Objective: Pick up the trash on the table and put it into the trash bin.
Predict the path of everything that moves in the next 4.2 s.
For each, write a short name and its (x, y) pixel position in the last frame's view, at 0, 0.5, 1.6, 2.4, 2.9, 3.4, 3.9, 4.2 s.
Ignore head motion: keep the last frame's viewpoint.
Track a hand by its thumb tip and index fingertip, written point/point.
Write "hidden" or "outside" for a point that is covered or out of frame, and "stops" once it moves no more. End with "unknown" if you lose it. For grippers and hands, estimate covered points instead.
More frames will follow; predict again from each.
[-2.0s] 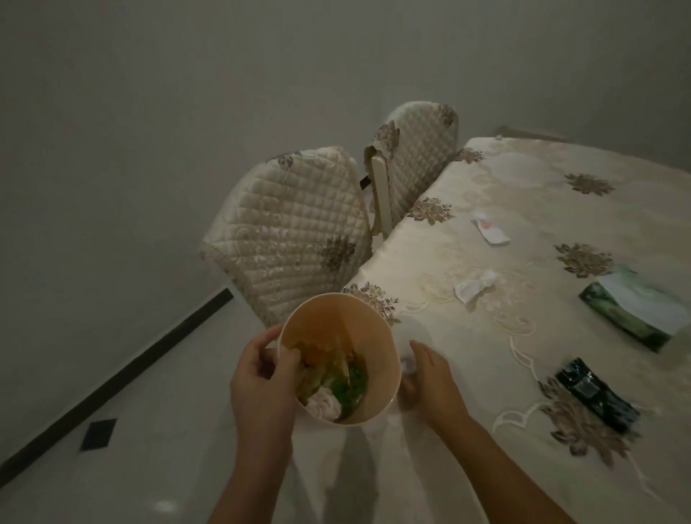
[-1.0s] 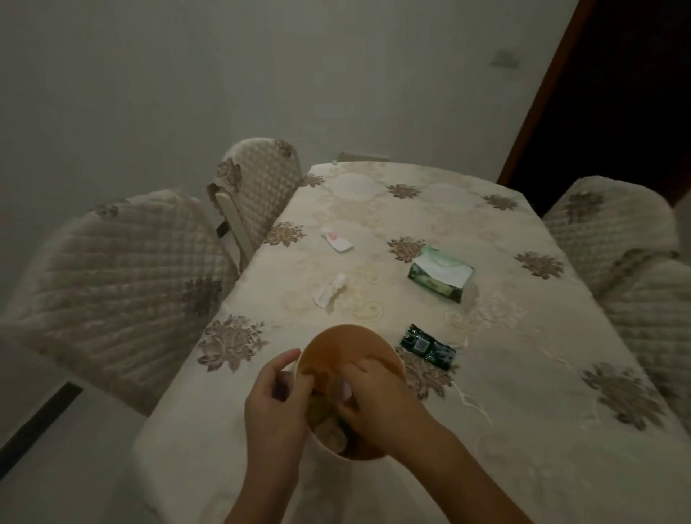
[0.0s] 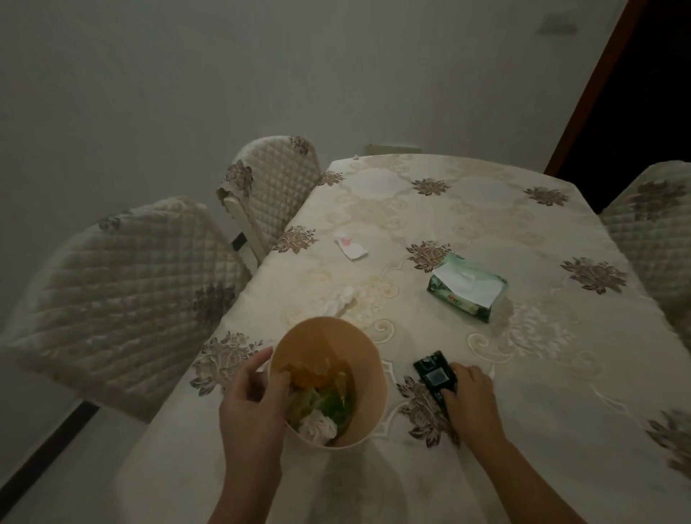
beige plastic trash bin: (328, 381) (296, 397) (104, 375) (190, 269) (214, 258) (227, 233) (245, 215) (250, 215)
dark green snack wrapper: (437, 378) (437, 377) (271, 302) stops
crumpled white tissue: (340, 301) (340, 301) (340, 301) (358, 321) (290, 277) (298, 283) stops
pink-stained white tissue: (351, 247) (351, 247) (351, 247) (351, 247) (351, 247) (351, 247) (347, 243) (339, 255)
left hand: (286, 357)/(280, 344) (252, 373)/(245, 359) (69, 353)/(63, 336) (167, 253)/(165, 239) (198, 242)/(200, 229) (213, 221)/(212, 207) (230, 206)/(227, 191) (234, 207)/(233, 191)
right hand: (448, 393)/(452, 367) (416, 391)/(448, 377) (165, 320)/(173, 297) (335, 310)/(334, 307) (223, 234)/(229, 229) (295, 226)/(305, 217) (343, 246)/(362, 237) (346, 250)/(343, 254)

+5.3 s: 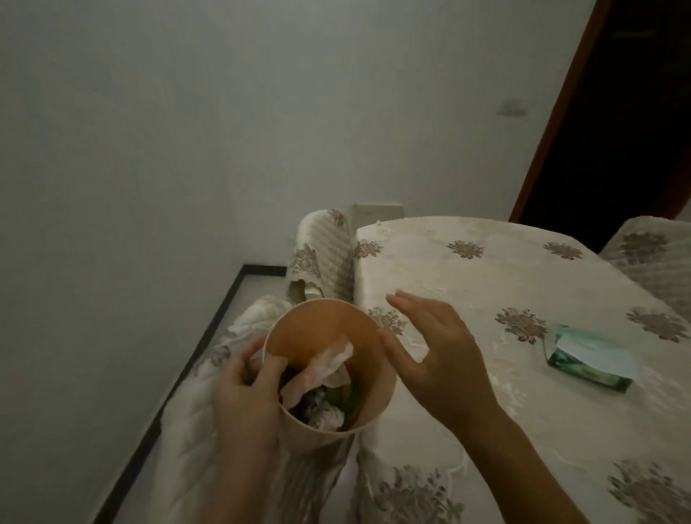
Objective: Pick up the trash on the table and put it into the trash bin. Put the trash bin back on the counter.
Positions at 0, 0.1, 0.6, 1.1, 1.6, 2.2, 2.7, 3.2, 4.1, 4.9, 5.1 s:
beige plastic trash bin: (329, 371) (290, 365) outside outside (108, 202) (256, 171) (327, 171) (363, 179) (401, 173) (503, 162) (535, 167)
tiny white paper scrap: (379, 224) (379, 224) (379, 224) (379, 224) hidden hidden hidden (380, 222) (401, 171) hidden hidden
left hand: (286, 346)/(278, 331) (235, 345)/(226, 326) outside outside (80, 189)/(75, 178) (246, 160)/(247, 154) (323, 163)/(327, 159) (364, 173)/(367, 168) (404, 167)/(408, 167) (502, 154)/(505, 152) (535, 160)/(538, 156)
right hand: (379, 330)/(383, 292) (355, 320)/(365, 271) (96, 344)/(129, 276) (19, 304)/(68, 259) (171, 204)/(191, 181) (284, 180)/(301, 170) (358, 191)/(371, 185) (378, 220)/(384, 221) (401, 169)/(408, 167) (511, 165)/(530, 165) (543, 172)/(564, 173)

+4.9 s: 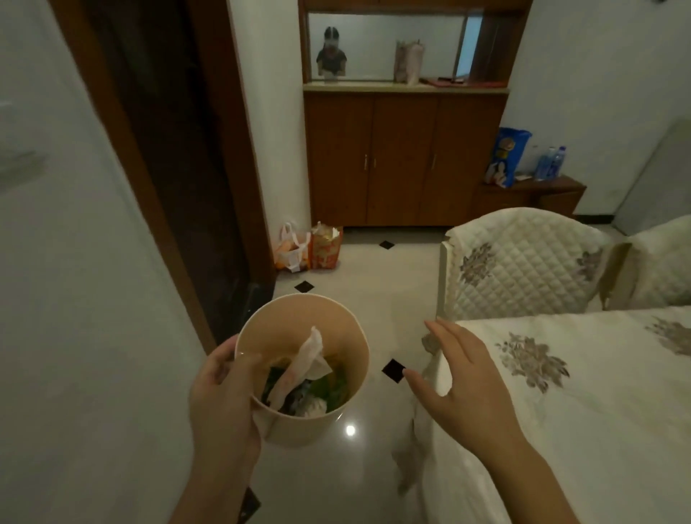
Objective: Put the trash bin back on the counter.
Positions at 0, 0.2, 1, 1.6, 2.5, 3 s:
beige plastic trash bin: (302, 365) (318, 288) (396, 164) (428, 135) (467, 89) (480, 57)
left hand: (254, 347)/(246, 331) (285, 272)/(278, 259) (382, 153)/(380, 147) (416, 126)/(415, 122) (461, 83)/(461, 84) (474, 39)/(478, 42)
right hand: (404, 369)/(424, 319) (398, 295)/(417, 265) (428, 169)/(444, 157) (449, 140)/(463, 127) (468, 95)/(481, 78) (483, 56)/(497, 44)

